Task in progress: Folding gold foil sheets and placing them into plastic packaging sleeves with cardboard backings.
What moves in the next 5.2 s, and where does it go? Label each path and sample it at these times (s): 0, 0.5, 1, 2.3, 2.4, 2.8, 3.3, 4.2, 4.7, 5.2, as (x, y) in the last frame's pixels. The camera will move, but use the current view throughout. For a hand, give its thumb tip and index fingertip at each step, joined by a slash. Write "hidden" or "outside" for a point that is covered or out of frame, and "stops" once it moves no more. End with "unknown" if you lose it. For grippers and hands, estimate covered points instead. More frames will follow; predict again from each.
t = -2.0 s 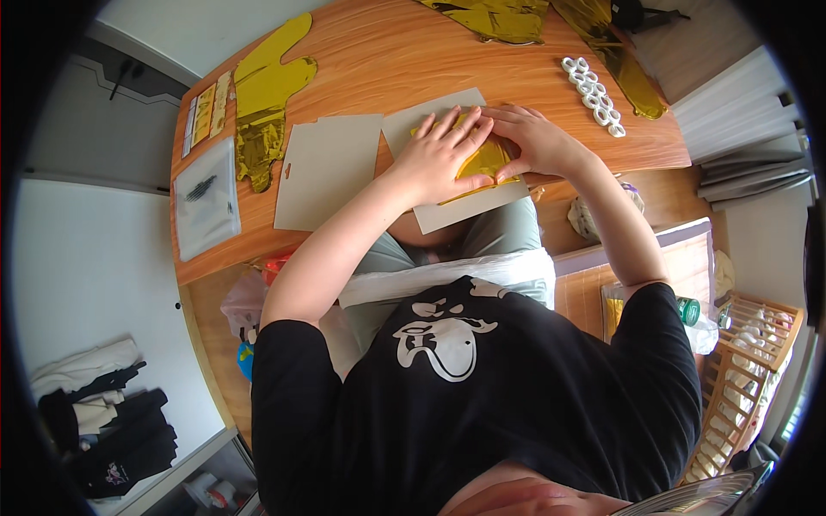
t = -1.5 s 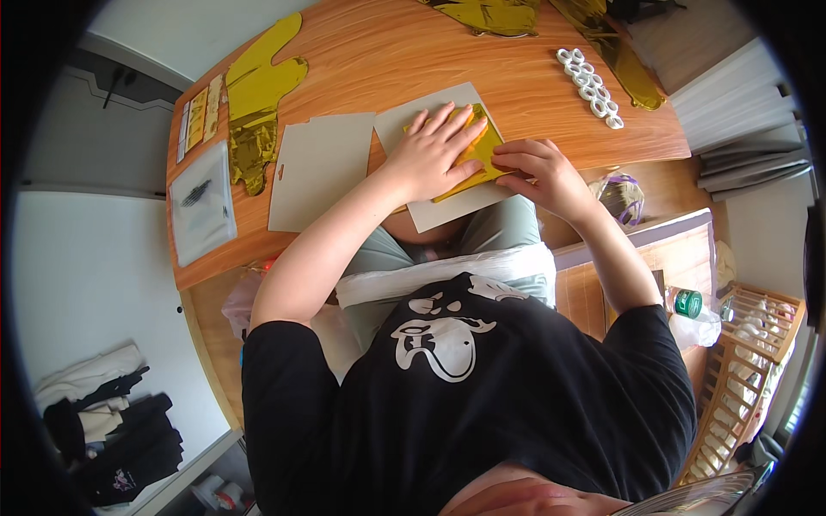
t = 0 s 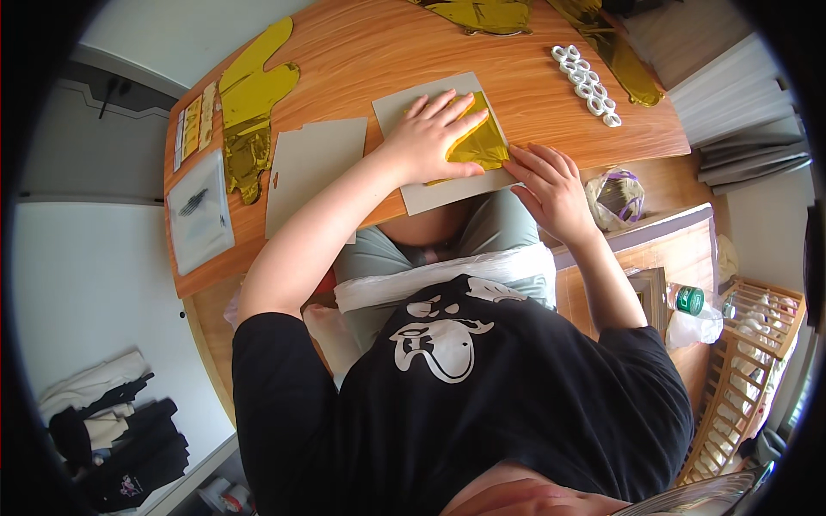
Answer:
left hand: (478, 171)/(485, 110) (477, 172)/(484, 110) (477, 175)/(480, 110) (447, 174)/(447, 101) (424, 129)/(416, 75) (411, 109)/(413, 103) (413, 106)/(412, 113) (410, 111)/(401, 110) (407, 126)/(401, 115) (422, 143)/(409, 104)
right hand: (519, 189)/(511, 160) (519, 183)/(508, 160) (484, 162)/(478, 87) (421, 166)/(452, 91) (416, 172)/(446, 93) (414, 178)/(444, 93) (415, 178)/(443, 94) (414, 176)/(427, 106) unknown

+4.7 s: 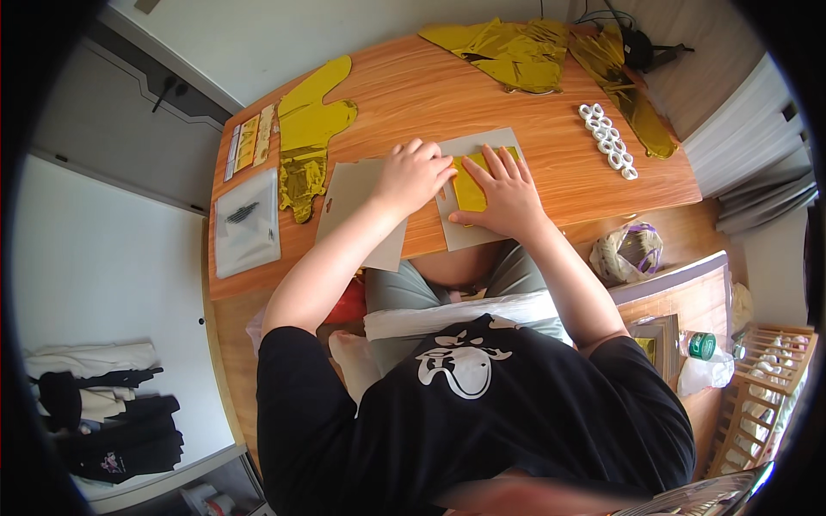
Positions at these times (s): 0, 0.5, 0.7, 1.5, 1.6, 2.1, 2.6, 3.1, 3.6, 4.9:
left hand: (451, 173)/(446, 163) (463, 189)/(454, 152) (469, 201)/(461, 160) (473, 216)/(463, 159) (475, 218)/(464, 157) (470, 223)/(458, 146) (483, 227)/(475, 149) unknown

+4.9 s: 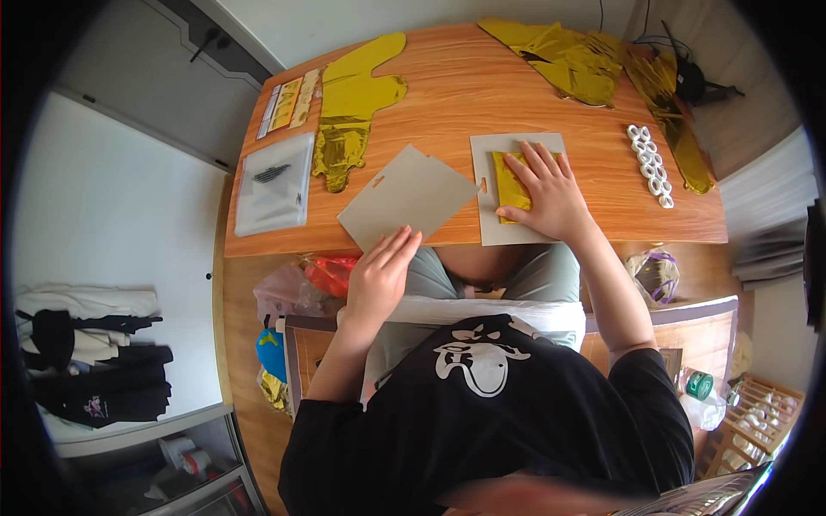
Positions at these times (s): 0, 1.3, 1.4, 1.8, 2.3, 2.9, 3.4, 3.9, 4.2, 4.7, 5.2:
folded gold foil sheet: (527, 186) (513, 228) (505, 230) (505, 179) hidden hidden (515, 207) (522, 208) (548, 202) (561, 179) (541, 194)
gray cardboard backing: (521, 188) (512, 232) (500, 233) (501, 187) hidden hidden (510, 208) (514, 208) (540, 201) (552, 178) (532, 193)
thin stack of gray cardboard backings: (407, 200) (463, 112) stops
clear plastic sleeve: (275, 183) (275, 183) (275, 183) (274, 187) (268, 190) (228, 204) (402, 204) (414, 200) (420, 212) (431, 208) (440, 204)
left hand: (406, 255)/(416, 233) (264, 198)/(251, 193) (268, 190)/(254, 183) (281, 191)/(275, 182) (277, 189)/(275, 184) (219, 168)/(214, 149) (436, 228)/(418, 180) (453, 226)/(476, 210) (480, 235)/(480, 189) unknown
right hand: (500, 210)/(512, 153) (494, 266)/(495, 199) (486, 269)/(484, 202) (478, 206)/(486, 152) unknown

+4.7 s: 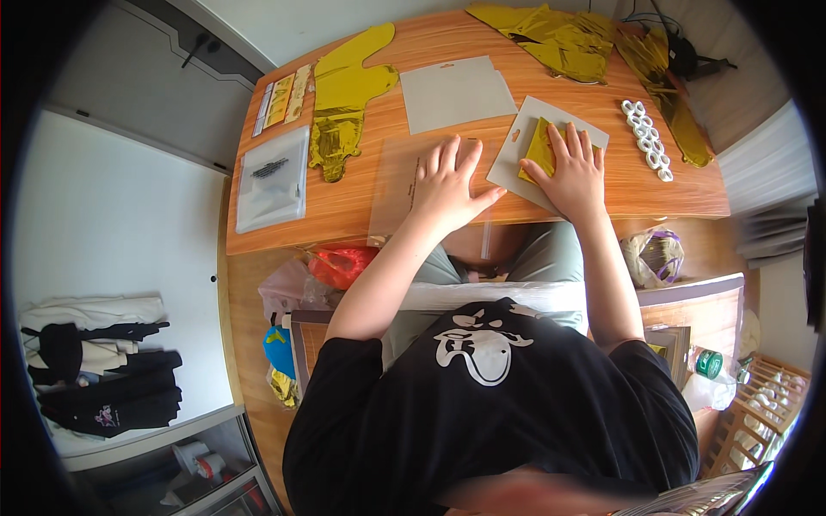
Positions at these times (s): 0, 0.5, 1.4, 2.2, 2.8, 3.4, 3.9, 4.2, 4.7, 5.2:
folded gold foil sheet: (558, 156) (538, 172) (514, 180) (491, 186) (490, 185) (465, 187) (454, 190) (448, 194) (437, 197) (443, 199)
gray cardboard backing: (549, 156) (529, 172) (506, 181) (481, 188) (479, 187) (457, 189) (450, 191) (446, 194) (436, 197) (444, 196)
clear plastic sleeve: (428, 190) (437, 186) (442, 184) (451, 193) (456, 189) (449, 190) (447, 191) (445, 193) (440, 196) (448, 200)
right hand: (528, 161)/(554, 124) (520, 173)/(526, 136) (490, 186)/(492, 147) (475, 180)/(473, 138) (511, 197)/(515, 164) (495, 196)/(491, 169) (494, 204)/(486, 182) (499, 207)/(489, 183) (492, 214)/(477, 188) (655, 130)/(653, 123)

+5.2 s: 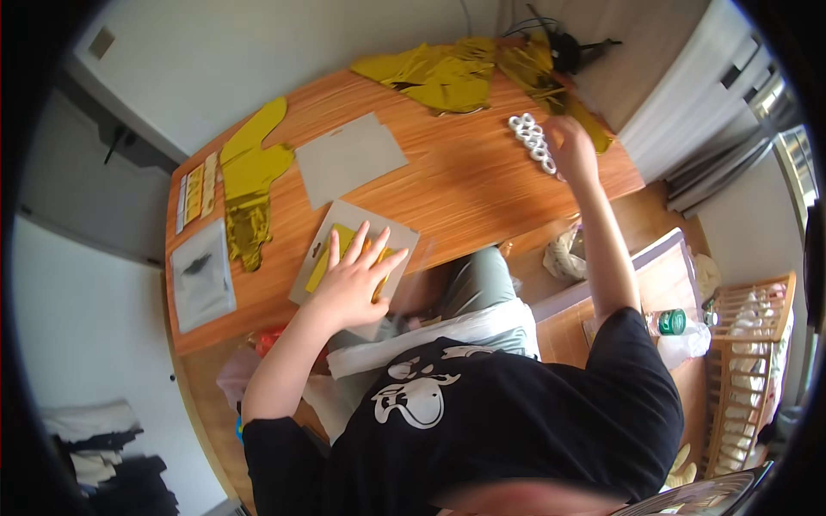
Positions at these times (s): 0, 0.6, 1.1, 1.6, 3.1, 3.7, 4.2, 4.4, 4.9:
folded gold foil sheet: (355, 263) (367, 234) (374, 236) (378, 234) (407, 212) (412, 205) stops
gray cardboard backing: (355, 261) (372, 235) (379, 236) (382, 235) (410, 213) (415, 206) stops
clear plastic sleeve: (360, 263) (374, 239) (381, 241) (384, 239) (414, 216) (418, 209) stops
thin white straw: hidden hidden (578, 95) (455, 276) hidden hidden hidden hidden hidden
printed FALL label card: (196, 192) (196, 192) (196, 192) (196, 192) (320, 150) (300, 244) (327, 271) (327, 284) (326, 287)
left hand: (385, 299)/(403, 252) (398, 297)/(379, 248) (404, 300)/(378, 247) (390, 221)/(393, 188) (272, 185)/(278, 180) (239, 302)/(243, 286) (274, 334)/(277, 319) unknown
right hand: (548, 135)/(545, 128) (587, 108)/(589, 112) (590, 108)/(593, 110) (482, 280)/(484, 276) (445, 253)/(445, 221) (582, 515)/outside (406, 347)/(399, 343) (394, 320)/(392, 290) (398, 362)/(387, 343)

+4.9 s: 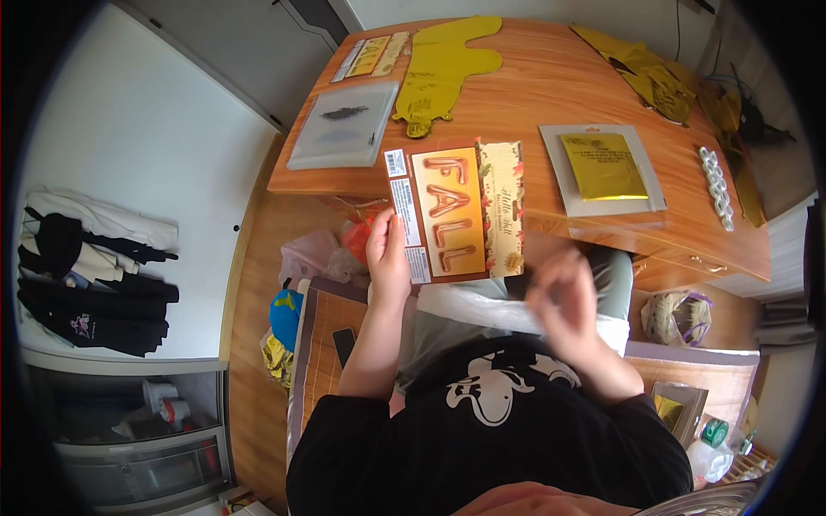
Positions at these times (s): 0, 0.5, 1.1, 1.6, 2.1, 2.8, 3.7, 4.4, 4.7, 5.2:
printed FALL label card: (456, 212) (431, 187) (427, 196) (435, 190) (442, 218) (440, 224) (433, 265) (457, 244) (449, 248) (462, 270)
left hand: (394, 218)/(405, 206) (376, 196)/(385, 184) (372, 203)/(382, 191) (393, 200)/(393, 186) (397, 219)/(398, 200) (389, 221)/(408, 207) (412, 242)/(415, 236) (428, 235)/(435, 230) (443, 262)/(448, 255) (434, 252)/(454, 249)
right hand: (531, 306)/(535, 277) outside (464, 497)/(479, 499) (522, 215)/(518, 204) (484, 213)/(470, 198) (487, 213)/(468, 205) (474, 262)/(463, 251) (475, 234)/(474, 230) (474, 243)/(466, 230) (481, 253)/(470, 249)

